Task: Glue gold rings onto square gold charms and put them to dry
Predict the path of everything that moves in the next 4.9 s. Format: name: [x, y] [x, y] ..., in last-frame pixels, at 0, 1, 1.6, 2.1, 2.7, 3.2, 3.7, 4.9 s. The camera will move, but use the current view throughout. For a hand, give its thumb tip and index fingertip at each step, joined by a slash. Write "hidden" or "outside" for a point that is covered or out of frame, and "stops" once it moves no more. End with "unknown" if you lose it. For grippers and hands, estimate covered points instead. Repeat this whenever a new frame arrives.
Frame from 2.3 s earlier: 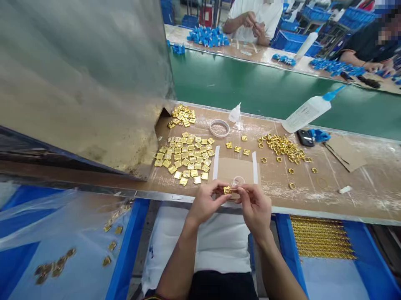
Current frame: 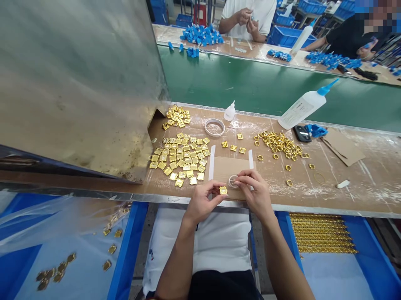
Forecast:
thin glue applicator stick: [236, 181] [231, 189] stops
right hand: [237, 179]/[233, 184] [237, 186]/[233, 188] stops

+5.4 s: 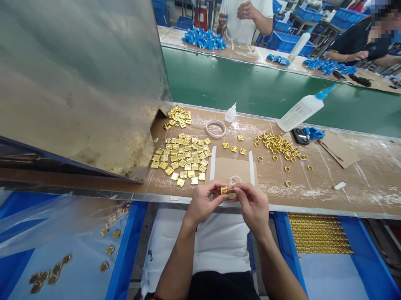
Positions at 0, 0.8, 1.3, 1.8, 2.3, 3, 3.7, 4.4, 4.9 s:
thin glue applicator stick: [232, 190] [231, 190] [231, 190] [232, 188] [232, 189] [231, 190] [230, 190] [245, 180] hidden
left hand: [229, 195]/[229, 188] [228, 195]/[229, 188] [228, 195]/[229, 188] [229, 194]/[229, 187] [229, 194]/[229, 188] [230, 194]/[229, 188] [229, 194]/[229, 188] [226, 193]/[223, 187] [226, 199]/[218, 190]
right hand: [235, 186]/[230, 192] [236, 186]/[230, 189] [235, 187]/[230, 190] [236, 186]/[232, 188] [237, 185]/[232, 191] [235, 187]/[228, 192] [234, 186]/[229, 191] [252, 179]/[244, 181] [253, 182]/[254, 170]

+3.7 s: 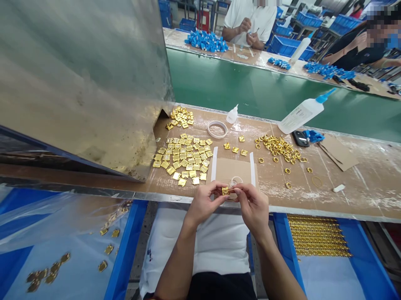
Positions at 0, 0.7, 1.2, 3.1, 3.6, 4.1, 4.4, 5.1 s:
square gold charm: [225, 191] [222, 189] [220, 192] outside outside [190, 235] [185, 226] [189, 208]
gold ring: hidden hidden hidden hidden [81, 297] [217, 222] [197, 223] [193, 204]
thin glue applicator stick: [232, 190] [246, 181] hidden hidden hidden hidden hidden hidden
left hand: [231, 194]/[230, 188] [227, 194]/[224, 188] [228, 199]/[220, 190] outside unknown
right hand: [236, 187]/[230, 191] [253, 180]/[245, 181] [254, 183]/[256, 171] unknown

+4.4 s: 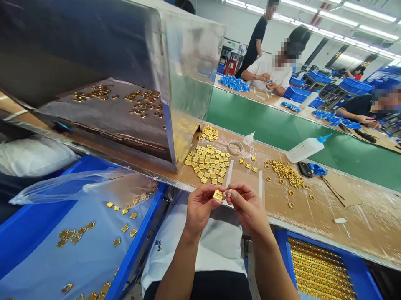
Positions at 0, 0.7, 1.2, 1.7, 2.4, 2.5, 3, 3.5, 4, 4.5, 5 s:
square gold charm: [218, 196] [220, 188] [219, 192] [220, 192] [236, 207] [235, 207] [220, 202] [213, 199] [211, 198] [211, 196] [209, 199]
gold ring: [227, 194] [222, 186] [221, 191] [225, 193] [236, 200] [235, 200] [220, 195] [218, 197] stops
left hand: [221, 201]/[219, 189] [226, 194]/[222, 184] [225, 196]/[222, 189] [222, 195]/[223, 185] [230, 198]/[232, 195] [229, 201]/[230, 192] [215, 198]/[219, 199] [211, 188]/[214, 201] [211, 181]/[213, 200] [211, 180]/[213, 197] [211, 186]/[216, 194]
right hand: [232, 193]/[228, 189] [225, 189]/[221, 189] [222, 191]/[219, 196] [231, 197]/[232, 184] [235, 200]/[229, 203] [236, 201]/[230, 203] [226, 205]/[228, 197] [226, 202]/[222, 196] [225, 199]/[220, 197] [220, 202]/[221, 190] [210, 208]/[217, 191]

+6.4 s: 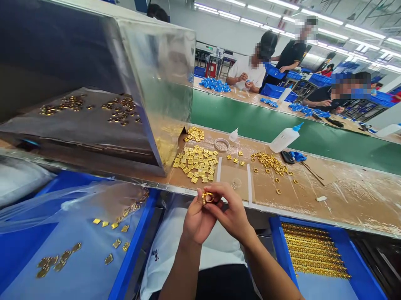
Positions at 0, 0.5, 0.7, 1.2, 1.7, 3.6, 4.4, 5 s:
square gold charm: [204, 198] [212, 198] [213, 198] [213, 200] [234, 186] hidden hidden hidden
gold ring: [209, 197] [217, 198] [218, 198] [217, 200] [241, 186] hidden hidden hidden
left hand: [204, 181]/[208, 193] [213, 180]/[217, 196] [214, 182]/[218, 198] [215, 187]/[216, 200] [238, 174]/[234, 189] [137, 227]/[132, 227] [178, 172]/[183, 167] [184, 171]/[191, 170]
right hand: [204, 203]/[204, 191] [211, 201]/[207, 192] [211, 201]/[209, 193] [212, 201]/[209, 197] [235, 185]/[234, 179] [248, 173]/[250, 175] [247, 173]/[246, 178] [249, 174]/[247, 179]

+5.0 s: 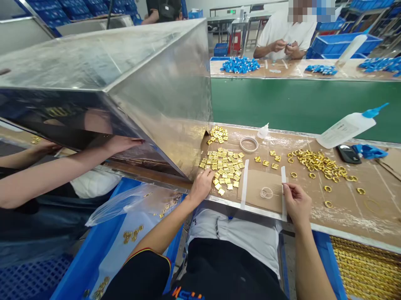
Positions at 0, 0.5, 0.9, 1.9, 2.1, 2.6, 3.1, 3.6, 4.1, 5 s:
square gold charm: hidden hidden [218, 175] [249, 193] [249, 196] [253, 196] [253, 198] stops
thin glue applicator stick: [281, 183] [280, 183] [281, 185] [269, 191] [270, 192] [271, 190] [274, 190] [264, 199] [262, 198] [260, 199]
left hand: [208, 178]/[216, 175] [207, 177]/[214, 175] [225, 182]/[228, 181] [255, 192]/[250, 192] [256, 196]/[251, 196] [259, 202]/[253, 195] [260, 204]/[253, 197] [260, 205]/[253, 200] stops
right hand: [282, 183]/[281, 186] [282, 184]/[280, 186] [283, 186]/[281, 187] [275, 192]/[266, 192] [276, 193]/[269, 196] [276, 189]/[271, 190] [282, 189]/[275, 191] [271, 200]/[265, 199] [267, 200]/[261, 200] [264, 201]/[258, 199]

